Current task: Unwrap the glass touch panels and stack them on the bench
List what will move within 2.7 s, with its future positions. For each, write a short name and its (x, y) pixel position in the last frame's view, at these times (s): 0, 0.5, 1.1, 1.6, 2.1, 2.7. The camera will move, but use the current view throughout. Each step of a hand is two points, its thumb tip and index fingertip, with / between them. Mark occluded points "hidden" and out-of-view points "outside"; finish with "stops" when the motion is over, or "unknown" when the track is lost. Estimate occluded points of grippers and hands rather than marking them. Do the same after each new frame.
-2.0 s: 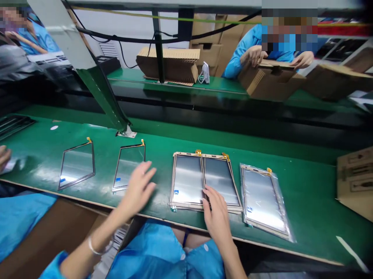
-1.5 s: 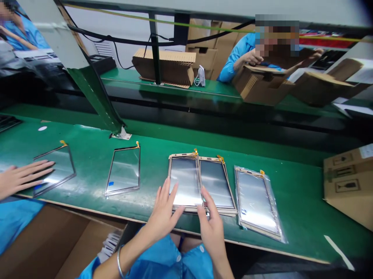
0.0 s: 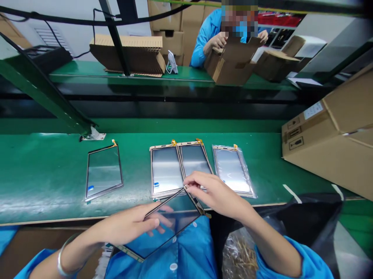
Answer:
glass touch panel with orange tab: (163, 225) (158, 230) (152, 224) (156, 199) (156, 167) (163, 181)
left hand: (162, 220)/(172, 212) (159, 225)/(169, 220) (158, 216)/(167, 213) (158, 189)/(162, 184) (148, 169)/(152, 156) (150, 181)/(153, 163)
right hand: (189, 186)/(184, 189) (193, 191)/(188, 196) (195, 190)/(190, 187) (220, 239)/(217, 246) unknown

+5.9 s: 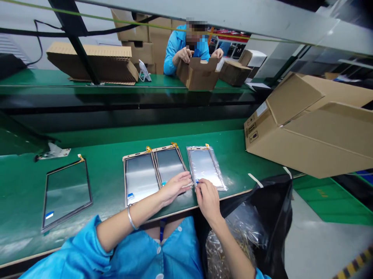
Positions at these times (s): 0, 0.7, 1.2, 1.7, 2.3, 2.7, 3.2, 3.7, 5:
glass touch panel with orange tab: (206, 167) (205, 168) (198, 165) (202, 165) (199, 170) (181, 171) (166, 171) (177, 172) (150, 213)
clear plastic sleeve: (206, 167) (206, 169) (198, 165) (202, 165) (199, 170) (181, 171) (166, 171) (178, 170) (174, 214)
left hand: (193, 180)/(193, 174) (187, 176)/(187, 171) (191, 166)/(199, 176) (206, 178)/(197, 188) (189, 168)/(196, 175) (157, 160)/(176, 161) (141, 164)/(159, 159) (166, 182)/(165, 166) (140, 214)/(141, 213)
right hand: (198, 187)/(196, 189) (195, 190)/(194, 190) (192, 187)/(193, 192) (204, 186)/(206, 196) (193, 185)/(194, 194) (178, 208)/(167, 198) (165, 210)/(154, 203) (186, 162)/(186, 166) (194, 197)/(195, 204)

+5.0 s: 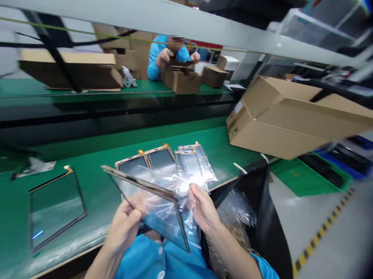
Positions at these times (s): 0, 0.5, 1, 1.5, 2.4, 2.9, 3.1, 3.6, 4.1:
glass touch panel with orange tab: (152, 208) (162, 205) (170, 204) (159, 222) (142, 241) (132, 230) (137, 233) (138, 229) (133, 180)
clear plastic sleeve: (174, 208) (350, 227) (238, 198) hidden hidden hidden hidden hidden hidden
right hand: (189, 187)/(191, 194) (339, 229)/(318, 230) (231, 186)/(231, 191) (185, 182)/(185, 197) (171, 194)/(168, 198) (208, 186)/(207, 188) (174, 191)/(169, 188) (176, 205)/(175, 212) (235, 224)/(236, 227)

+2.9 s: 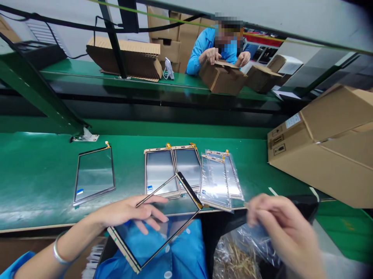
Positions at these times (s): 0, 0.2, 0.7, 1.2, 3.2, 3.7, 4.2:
glass touch panel with orange tab: (156, 222) (165, 232) (166, 227) (163, 174) (111, 172) (7, 200) (7, 200)
left hand: (154, 214)/(168, 203) (161, 227)/(175, 214) (164, 218)/(176, 205) (156, 175)/(159, 163) (125, 179)/(117, 162) unknown
right hand: (250, 209)/(250, 212) (205, 199)/(200, 194) (204, 215)/(201, 221) (255, 255)/(256, 258) (203, 255)/(202, 263) (248, 245)/(248, 241) (218, 200)/(213, 193)

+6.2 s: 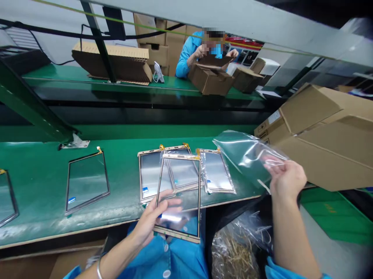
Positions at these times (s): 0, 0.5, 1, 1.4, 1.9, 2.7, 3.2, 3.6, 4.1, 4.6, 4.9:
glass touch panel with orange tab: (180, 196) (183, 198) (171, 195) (176, 201) (179, 205) (174, 219) (167, 226) (167, 227) (162, 225) (165, 227) (166, 227)
clear plastic sleeve: (248, 157) (220, 177) (186, 203) outside (253, 216) hidden hidden hidden hidden hidden hidden
tan adhesive backing strip: hidden hidden hidden hidden hidden (193, 184) (195, 204) (195, 204) (242, 189) hidden hidden
left hand: (171, 198)/(172, 191) (175, 206)/(170, 199) (167, 204)/(163, 196) unknown
right hand: (276, 156)/(278, 159) (215, 165)/(211, 170) (207, 186)/(204, 195) outside/(364, 265) (251, 208)/(251, 208) (208, 191)/(205, 203) (191, 192)/(189, 199) (192, 195)/(188, 198) (261, 199)/(267, 203) (190, 196)/(191, 203) (190, 194)/(190, 201)

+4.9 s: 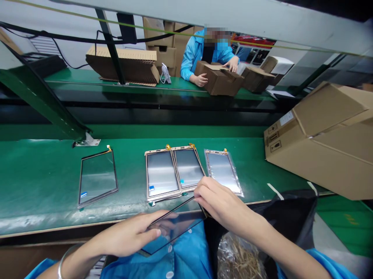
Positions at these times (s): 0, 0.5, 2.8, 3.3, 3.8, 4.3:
glass touch panel with orange tab: (172, 226) (176, 194) (168, 176) (174, 182) (166, 180) (161, 184)
thin adhesive backing strip: hidden hidden (148, 178) (150, 183) (174, 211) (222, 150)
left hand: (161, 232)/(174, 212) (170, 197)/(174, 182) (160, 178)/(162, 165) (164, 190)/(166, 172) (158, 190)/(163, 174) (152, 195)/(155, 177)
right hand: (197, 194)/(196, 201) (251, 225)/(249, 228) unknown

